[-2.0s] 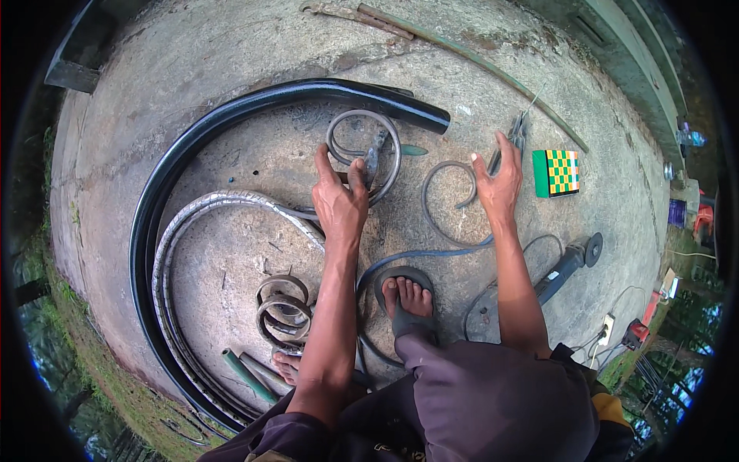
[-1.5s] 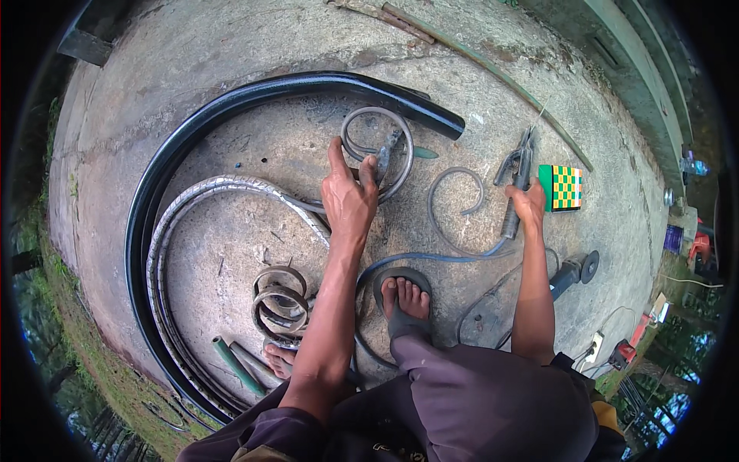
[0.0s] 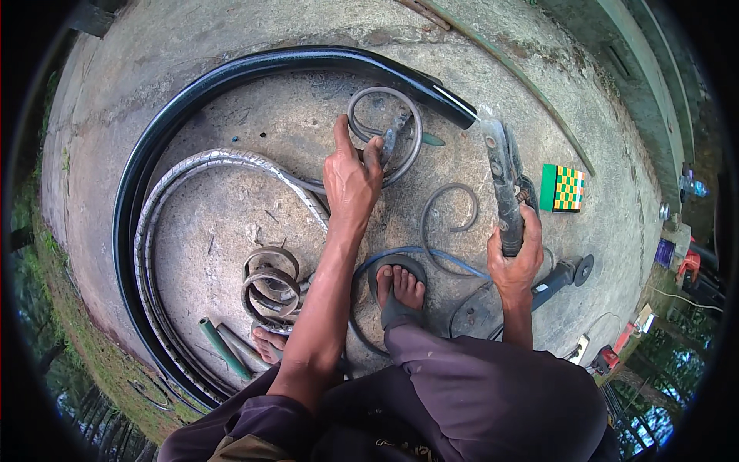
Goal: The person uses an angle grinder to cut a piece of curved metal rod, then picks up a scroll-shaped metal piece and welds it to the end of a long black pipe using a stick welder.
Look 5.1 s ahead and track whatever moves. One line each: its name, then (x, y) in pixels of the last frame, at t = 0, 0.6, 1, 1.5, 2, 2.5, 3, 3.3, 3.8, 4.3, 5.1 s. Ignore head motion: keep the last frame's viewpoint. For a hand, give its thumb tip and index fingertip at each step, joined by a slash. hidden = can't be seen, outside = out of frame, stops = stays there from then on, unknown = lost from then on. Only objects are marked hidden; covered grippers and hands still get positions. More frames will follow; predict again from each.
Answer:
welding electrode holder with rod: (503, 185) (471, 182) (465, 179) (471, 177) (475, 174) (474, 176) (472, 177) (477, 178) (477, 180) (529, 165) (533, 150)
right hand: (497, 229)/(522, 204) (482, 220)/(488, 192) (483, 216)/(492, 190) (484, 218)/(498, 192) (488, 219)/(503, 194) (487, 219)/(500, 192) (485, 220)/(498, 193) (486, 220)/(499, 192) (485, 221)/(496, 196) (514, 183)/(536, 166) (448, 120)/(446, 68)

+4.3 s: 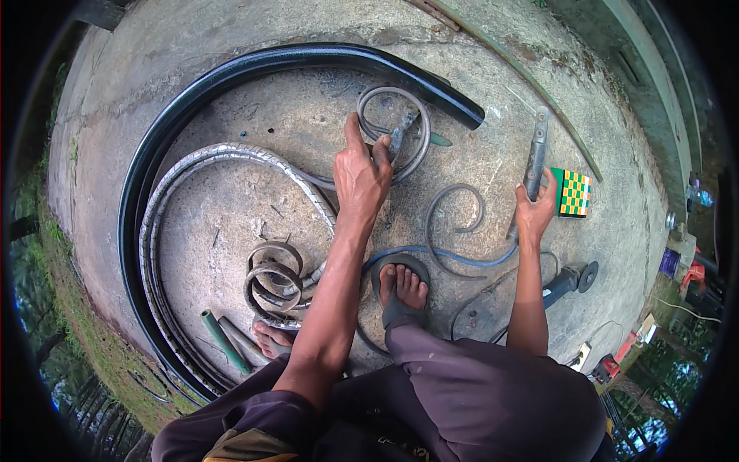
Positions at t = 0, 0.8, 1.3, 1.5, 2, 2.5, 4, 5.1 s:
welding electrode holder with rod: (535, 167) (539, 152) (539, 152) (539, 152) (539, 152) (539, 152) (473, 180) (463, 182)
long curved black pipe: (143, 156) (143, 156) (147, 150) (146, 151) (123, 229) (174, 113) stops
right hand: (520, 185)/(543, 168) (455, 120)/(454, 68) (452, 115)/(435, 72) (453, 114)/(437, 73) (452, 113)/(438, 71) (445, 114)/(447, 64) (490, 225)/(505, 201) (486, 225)/(500, 198)

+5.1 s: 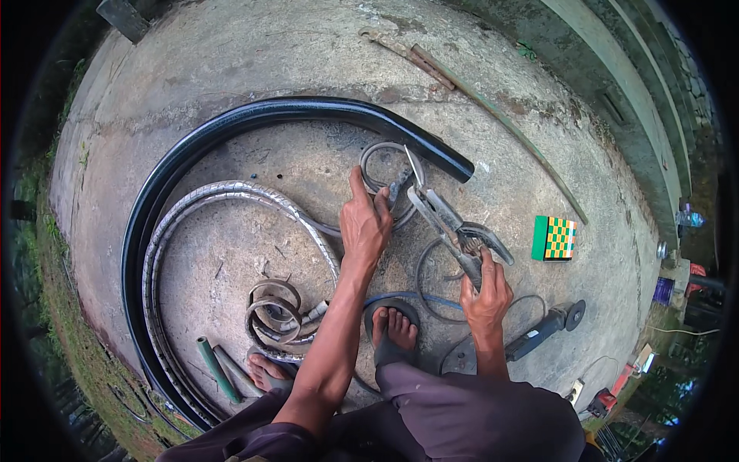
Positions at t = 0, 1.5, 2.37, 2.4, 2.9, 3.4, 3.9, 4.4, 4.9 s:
welding electrode holder with rod: (450, 231) (447, 239) (480, 233) (488, 235) (507, 241) (488, 246) (477, 246) (451, 241) (443, 244)
scroll-shaped metal rod: (410, 210) (397, 217) (401, 216) (403, 217) (399, 225) (406, 224) (411, 219) (407, 215) (398, 225)
right hand: (471, 270)/(484, 244) (468, 276)/(478, 252) (472, 271)/(498, 249) (474, 268)/(499, 248) (487, 264)/(493, 260) (483, 278)/(505, 258) (472, 287)/(494, 266) (461, 281)/(480, 257) (464, 281)/(478, 257)

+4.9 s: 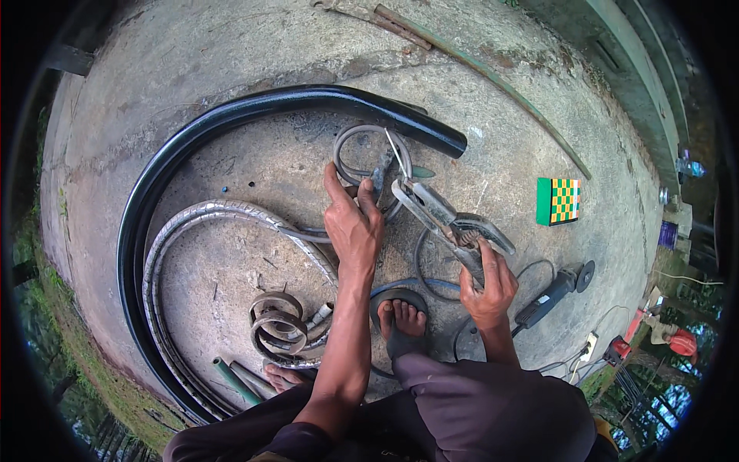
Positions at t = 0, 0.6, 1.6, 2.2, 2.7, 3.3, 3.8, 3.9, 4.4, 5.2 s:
welding electrode holder with rod: (445, 229) (446, 229) (441, 227) (439, 229) (441, 229) (434, 229) (507, 247) (513, 257) (513, 243) (520, 241)
scroll-shaped metal rod: (393, 208) (393, 206) (390, 211) (411, 170) (413, 169) (408, 169) (387, 209) stops
long curved black pipe: (140, 196) (140, 196) (140, 196) (140, 196) (140, 196) (140, 196) (140, 196) (140, 196) (199, 117) (190, 151)
left hand: (364, 184)/(334, 164) (362, 182)/(335, 162) (364, 180)/(334, 160) (367, 181)/(335, 160) (367, 180)/(338, 158) (365, 177)/(334, 154) (334, 150)/(319, 125) (326, 125)/(312, 100) (323, 99)/(345, 65) (333, 109)/(354, 89)
right hand: (471, 263)/(484, 238) (473, 264)/(486, 236) (473, 268)/(481, 239) (474, 268)/(486, 239) (475, 271)/(486, 241) (471, 268)/(483, 237) (470, 267)/(475, 250) (475, 260)/(475, 253) (475, 250)/(489, 249) (484, 265)/(515, 251)

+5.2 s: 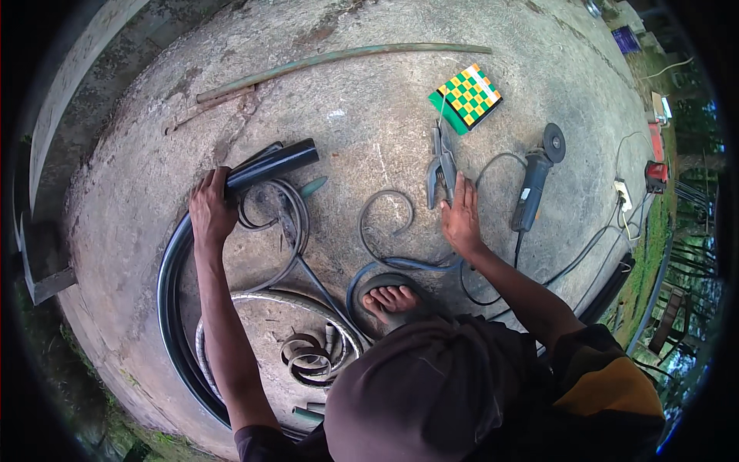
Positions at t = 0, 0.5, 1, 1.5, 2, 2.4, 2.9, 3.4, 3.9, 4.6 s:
welding electrode holder with rod: (446, 171) (443, 172) (446, 187) stops
long curved black pipe: (169, 295) (171, 278) stops
left hand: (226, 197)/(226, 172) (234, 343)/(215, 295) outside outside outside/(489, 449) (618, 393)/(610, 384) (606, 400)/(603, 389) (596, 413)/(593, 409) (535, 417)/(519, 412) (336, 297)/(315, 293)
right hand: (442, 207)/(460, 176) (439, 218)/(454, 182) (511, 405)/(514, 384) (528, 447)/(529, 434) (545, 417)/(543, 407) (564, 406)/(558, 398) (539, 427)/(538, 415) (584, 388)/(578, 379) (601, 354)/(597, 342) (554, 409)/(548, 394)

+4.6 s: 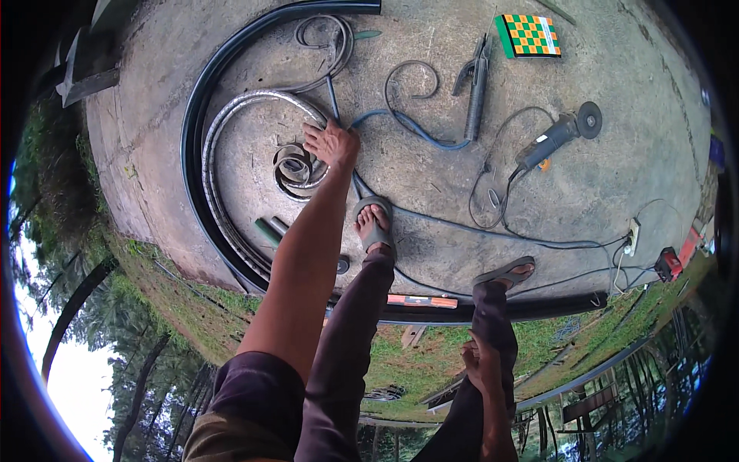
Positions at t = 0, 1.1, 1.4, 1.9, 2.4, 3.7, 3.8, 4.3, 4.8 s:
ground clamp with blue cable: (328, 60) (573, 252) (600, 321) (608, 368) (617, 372) (604, 299) (602, 297) (593, 298) (611, 309)
left hand: (345, 131)/(331, 122) (498, 304)/(500, 297) (529, 363)/(549, 344) (587, 364)/(595, 358) (613, 346)/(622, 335) (597, 314)/(595, 305) (596, 313)/(593, 304) (594, 309)/(590, 303) (604, 327)/(603, 320)
right hand: (464, 351)/(468, 331) (528, 314)/(519, 300) (561, 327)/(554, 323) (574, 351)/(589, 341) (597, 359)/(605, 352) (611, 293)/(614, 285) (610, 291)/(613, 282) (590, 298)/(588, 295) (607, 313)/(606, 304)

